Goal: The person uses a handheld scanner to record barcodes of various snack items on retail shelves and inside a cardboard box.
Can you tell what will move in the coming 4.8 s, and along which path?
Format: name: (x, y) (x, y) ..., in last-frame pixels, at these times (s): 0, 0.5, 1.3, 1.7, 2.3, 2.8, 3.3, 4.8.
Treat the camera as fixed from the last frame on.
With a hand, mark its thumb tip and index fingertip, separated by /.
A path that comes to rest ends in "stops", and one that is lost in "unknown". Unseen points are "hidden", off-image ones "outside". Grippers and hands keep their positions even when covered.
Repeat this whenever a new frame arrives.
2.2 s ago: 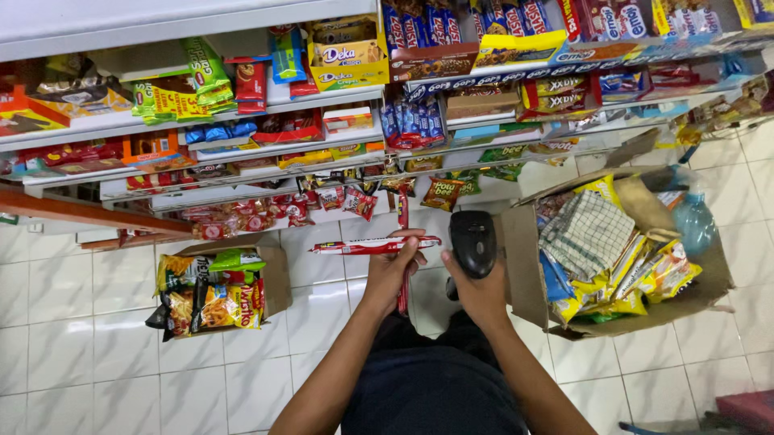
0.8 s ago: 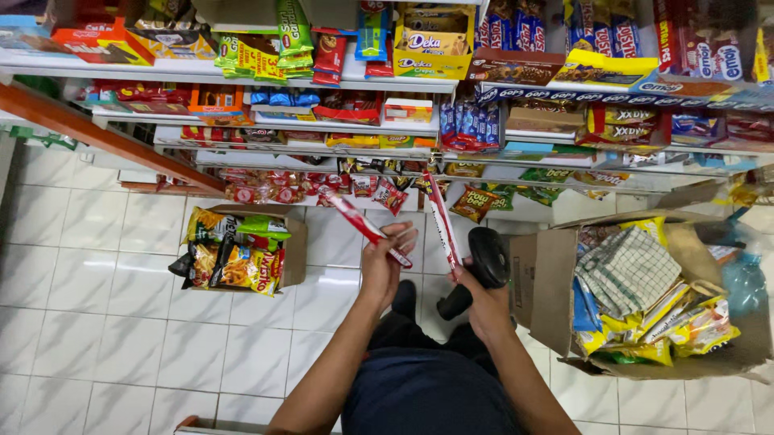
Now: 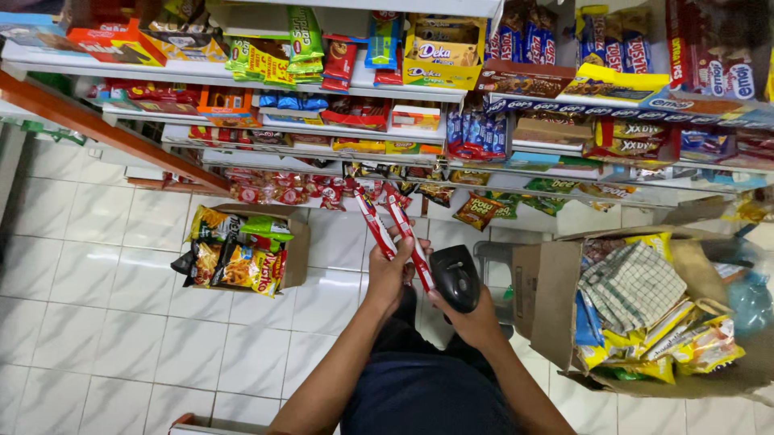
black handheld barcode scanner: (455, 277) (465, 266) (539, 263) (615, 292) outside outside outside outside
red and white wafer stick pack: (375, 224) (344, 231) (411, 206) (571, 193) outside outside outside outside
red and white wafer stick pack: (409, 238) (397, 222) (460, 234) (582, 222) outside outside outside outside
left hand: (411, 238)/(411, 225) (371, 223)/(365, 218) (449, 224)/(452, 204) (594, 208)/(590, 183) outside outside outside outside
right hand: (432, 297)/(440, 287) (440, 283)/(444, 284) (508, 273)/(516, 259) (573, 288)/(586, 278) outside outside outside outside

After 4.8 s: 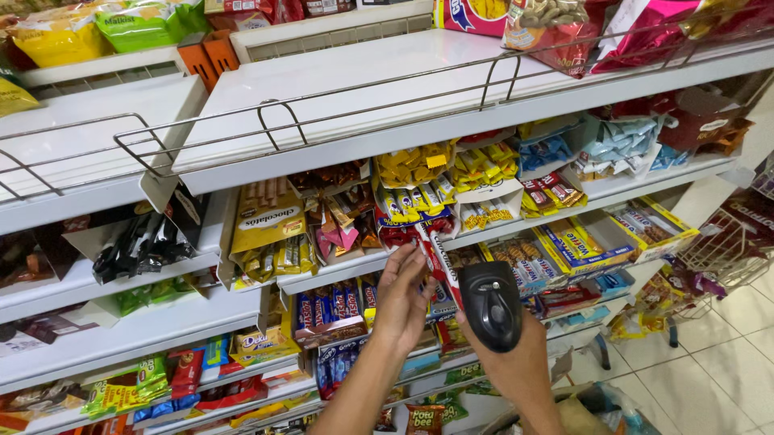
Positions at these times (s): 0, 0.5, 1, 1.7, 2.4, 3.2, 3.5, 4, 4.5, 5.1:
black handheld barcode scanner: (491, 306) (490, 269) (496, 252) (579, 402) outside outside outside outside outside outside
red and white wafer stick pack: (446, 268) (432, 250) (436, 234) hidden hidden hidden hidden hidden hidden hidden
left hand: (420, 261)/(412, 250) (426, 257)/(412, 243) (424, 250)/(420, 246) (512, 399)/(515, 393) outside outside outside outside outside outside
right hand: (461, 318)/(477, 310) (454, 272)/(465, 251) (463, 249)/(468, 245) (547, 406)/(555, 391) outside outside outside outside outside outside

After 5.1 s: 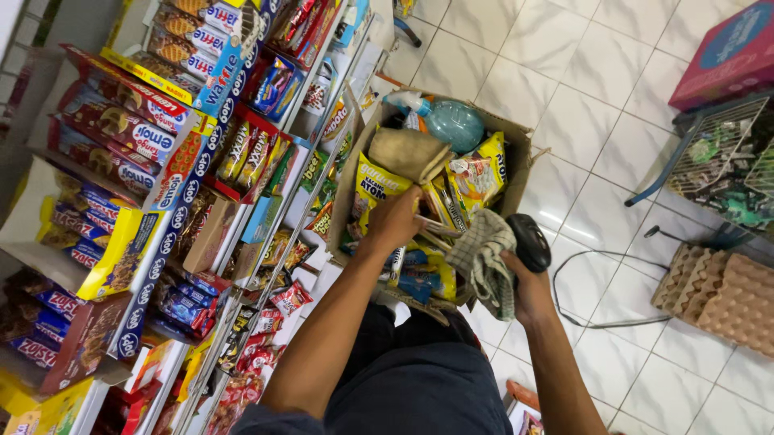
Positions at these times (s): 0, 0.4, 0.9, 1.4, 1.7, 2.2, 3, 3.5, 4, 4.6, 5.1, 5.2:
black handheld barcode scanner: (528, 242) (554, 226) (347, 274) (261, 392) outside (333, 427) (388, 298) (333, 326) (226, 391) outside outside outside
checkered cloth: (485, 259) (498, 231) (329, 290) (266, 394) (283, 421) (345, 425) (383, 298) (350, 254) stops
gold and white wafer stick pack: (426, 236) (398, 265) (325, 350) outside outside outside (318, 384) (343, 420) outside outside outside outside
gold and white wafer stick pack: (438, 226) (421, 215) (293, 271) (196, 404) outside outside (291, 356) (312, 375) outside outside outside outside
left hand: (424, 224)/(419, 198) (416, 221)/(412, 203) (314, 304)/(300, 290) outside/(206, 427) outside outside (272, 353)/(284, 328) (306, 374)/(310, 357) outside/(258, 429) outside outside outside
right hand: (505, 256)/(501, 244) (516, 244)/(521, 224) (328, 307)/(339, 282) (255, 434)/(260, 403) outside/(276, 431) outside/(336, 432) (369, 331)/(385, 296) (324, 354)/(322, 337) (228, 423)/(221, 396) outside outside outside

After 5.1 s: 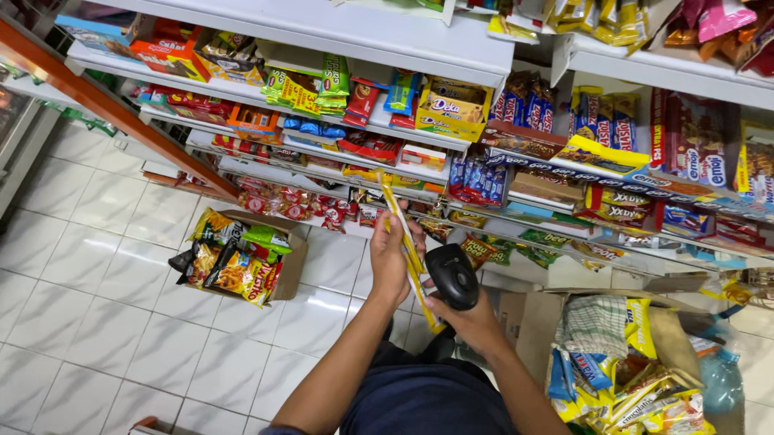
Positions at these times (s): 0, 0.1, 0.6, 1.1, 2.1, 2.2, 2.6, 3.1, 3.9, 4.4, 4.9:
black handheld barcode scanner: (452, 275) (450, 278) (491, 267) (490, 259) (468, 287) (459, 291) (502, 293) (546, 278) (638, 213) (672, 162) (647, 157)
gold and white wafer stick pack: (414, 273) (407, 269) (386, 231) (424, 253) (397, 244) (397, 245) (424, 249) (547, 178) (653, 87) (671, 37) (672, 20)
gold and white wafer stick pack: (400, 225) (393, 222) (443, 249) (439, 241) (387, 233) (387, 232) (417, 228) (536, 163) (601, 115) (611, 87) (630, 76)
left hand: (394, 217)/(405, 204) (385, 213)/(395, 201) (396, 224)/(400, 216) (446, 263)/(445, 248) (420, 237)/(413, 232) (419, 237)/(412, 233) (446, 248)/(444, 227) (553, 211)/(547, 180) (642, 127)/(614, 76) (634, 106)/(633, 83) (626, 104)/(623, 79)
right hand: (428, 304)/(433, 281) (423, 304)/(432, 279) (457, 290)/(469, 271) (454, 286)/(468, 258) (439, 298)/(444, 292) (429, 301)/(432, 297) (467, 294)/(473, 287) (513, 266)/(524, 264) (585, 200)/(621, 180) (614, 150)/(634, 140) (594, 143)/(612, 138)

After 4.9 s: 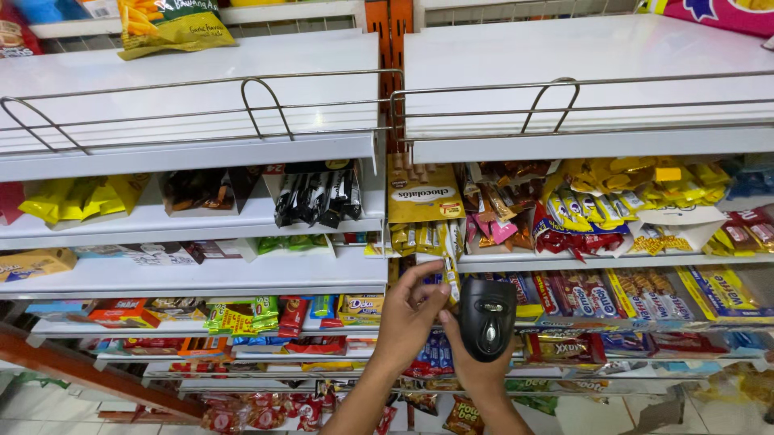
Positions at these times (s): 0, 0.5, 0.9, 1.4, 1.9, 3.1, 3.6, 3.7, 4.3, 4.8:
black handheld barcode scanner: (487, 318) (505, 303) (491, 284) (526, 333) outside outside outside outside outside outside
gold and white wafer stick pack: (450, 262) (446, 248) (452, 244) hidden hidden hidden hidden hidden hidden hidden
left hand: (444, 290)/(441, 269) (436, 279)/(430, 262) (425, 267)/(419, 263) (447, 321)/(447, 312) outside outside outside outside outside outside
right hand: (445, 315)/(459, 307) (467, 295)/(473, 282) (457, 282)/(456, 268) (496, 335)/(498, 326) outside outside outside outside outside outside

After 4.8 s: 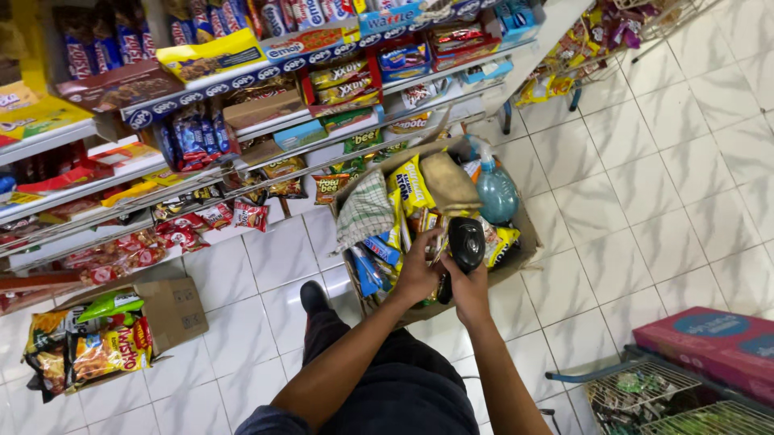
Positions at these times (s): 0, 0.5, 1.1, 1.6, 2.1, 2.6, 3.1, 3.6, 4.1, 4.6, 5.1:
black handheld barcode scanner: (466, 243) (378, 243) (343, 217) (288, 240) (377, 246) (363, 241) (335, 251) (167, 254) (102, 255) (114, 236) (84, 222)
checkered cloth: (364, 209) (364, 209) (311, 213) (278, 227) (348, 225) (329, 223) (339, 220) (346, 223) stops
pair of yellow snack bars: (434, 245) (344, 265) (250, 247) (253, 224) (279, 218) (269, 216) (230, 230) (108, 233) (63, 247) (45, 258) (81, 258)
left hand: (445, 261)/(441, 228) (353, 256)/(354, 243) (254, 237)/(264, 235) (258, 229)/(265, 226) (273, 210)/(289, 206) (269, 205)/(284, 193) (226, 222)/(246, 217) (102, 251)/(124, 248) (57, 264)/(80, 262) (25, 247)/(61, 242) (100, 251)/(119, 235)
right hand: (443, 256)/(449, 244) (358, 263)/(359, 253) (309, 235)/(327, 224) (254, 257)/(277, 239) (341, 252)/(362, 238) (329, 249)/(343, 247) (311, 263)/(317, 259) (154, 287)/(169, 259) (87, 297)/(104, 267) (94, 268)/(108, 244) (57, 247)/(79, 248)

